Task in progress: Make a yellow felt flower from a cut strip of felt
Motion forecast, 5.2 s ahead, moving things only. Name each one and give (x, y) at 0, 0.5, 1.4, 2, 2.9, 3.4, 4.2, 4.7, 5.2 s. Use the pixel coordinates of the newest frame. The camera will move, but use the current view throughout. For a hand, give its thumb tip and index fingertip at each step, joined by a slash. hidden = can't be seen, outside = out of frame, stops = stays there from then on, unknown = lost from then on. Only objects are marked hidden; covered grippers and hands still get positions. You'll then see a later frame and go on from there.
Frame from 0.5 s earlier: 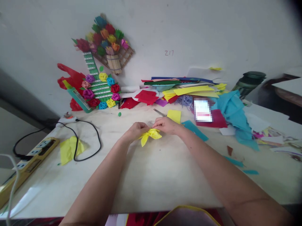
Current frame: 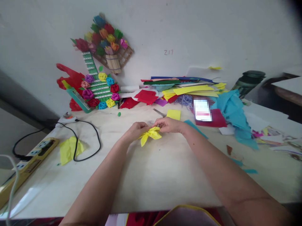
yellow flower: (151, 134) (150, 132) (148, 129) (148, 131) (148, 131) (148, 131) (145, 128) (148, 129) (145, 125)
left hand: (151, 128)/(149, 132) (150, 126)/(148, 130) (146, 122)/(148, 127) (147, 125)/(148, 128) (146, 128)/(147, 128) (145, 127)/(148, 127) (143, 126)/(144, 124) (145, 128)/(147, 124) (142, 125)/(144, 121)
right hand: (161, 130)/(152, 129) (157, 124)/(154, 125) (154, 125)/(154, 128) (155, 126)/(155, 130) (155, 126)/(148, 125) (157, 126)/(149, 125) (153, 125)/(147, 122) (154, 125)/(149, 120) (158, 122)/(156, 120)

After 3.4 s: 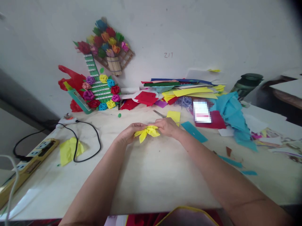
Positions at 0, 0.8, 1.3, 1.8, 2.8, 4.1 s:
yellow flower: (148, 132) (145, 129) (148, 130) (145, 126) (149, 126) (156, 136)
left hand: (145, 129)/(148, 128) (143, 127)/(145, 126) (146, 129)/(147, 125) (142, 126)/(144, 122) (149, 126)/(144, 115) (152, 128)/(151, 126)
right hand: (157, 127)/(149, 126) (153, 127)/(147, 123) (154, 126)/(149, 122) (158, 123)/(156, 121) (155, 121)/(160, 123) (154, 126)/(152, 125)

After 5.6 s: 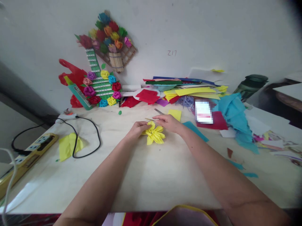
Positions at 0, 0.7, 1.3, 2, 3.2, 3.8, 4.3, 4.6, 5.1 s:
thin wooden stick: (154, 121) (153, 122) (153, 123) (153, 124) (153, 124) (153, 124) (158, 123) (161, 123) (166, 122)
right hand: (157, 121)/(152, 119) (156, 124)/(150, 122) (155, 125)/(148, 122) (155, 124)/(148, 122) (153, 123)/(150, 123) (153, 124)/(149, 123) (153, 124)/(151, 126) stops

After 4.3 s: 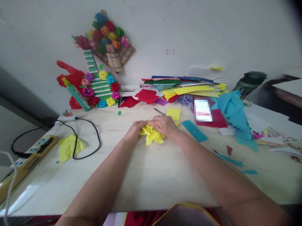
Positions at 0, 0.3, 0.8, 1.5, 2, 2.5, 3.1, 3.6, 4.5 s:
thin wooden stick: (157, 123) (160, 122) (165, 121) (169, 120) (170, 119) (170, 120) hidden hidden hidden

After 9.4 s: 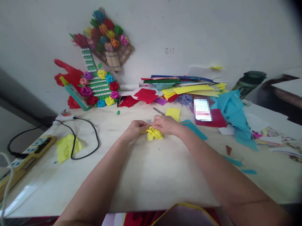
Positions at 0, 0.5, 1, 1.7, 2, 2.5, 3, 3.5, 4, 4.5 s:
yellow flower: (153, 133) (150, 132) (150, 133) (152, 132) (150, 132) (151, 132) (152, 131) (148, 131) (152, 131) (151, 127)
thin wooden stick: (172, 125) (172, 122) (171, 123) (171, 122) (170, 122) (171, 122) (171, 122) (169, 121) (164, 121) (158, 121)
right hand: (153, 127)/(153, 128) (155, 126)/(154, 128) (153, 127)/(153, 128) (152, 126)/(152, 126) (154, 126)/(154, 128) (153, 126)/(153, 127) (155, 125)/(154, 126) (154, 127)/(154, 128) (152, 125)/(152, 125) (157, 122)/(155, 121)

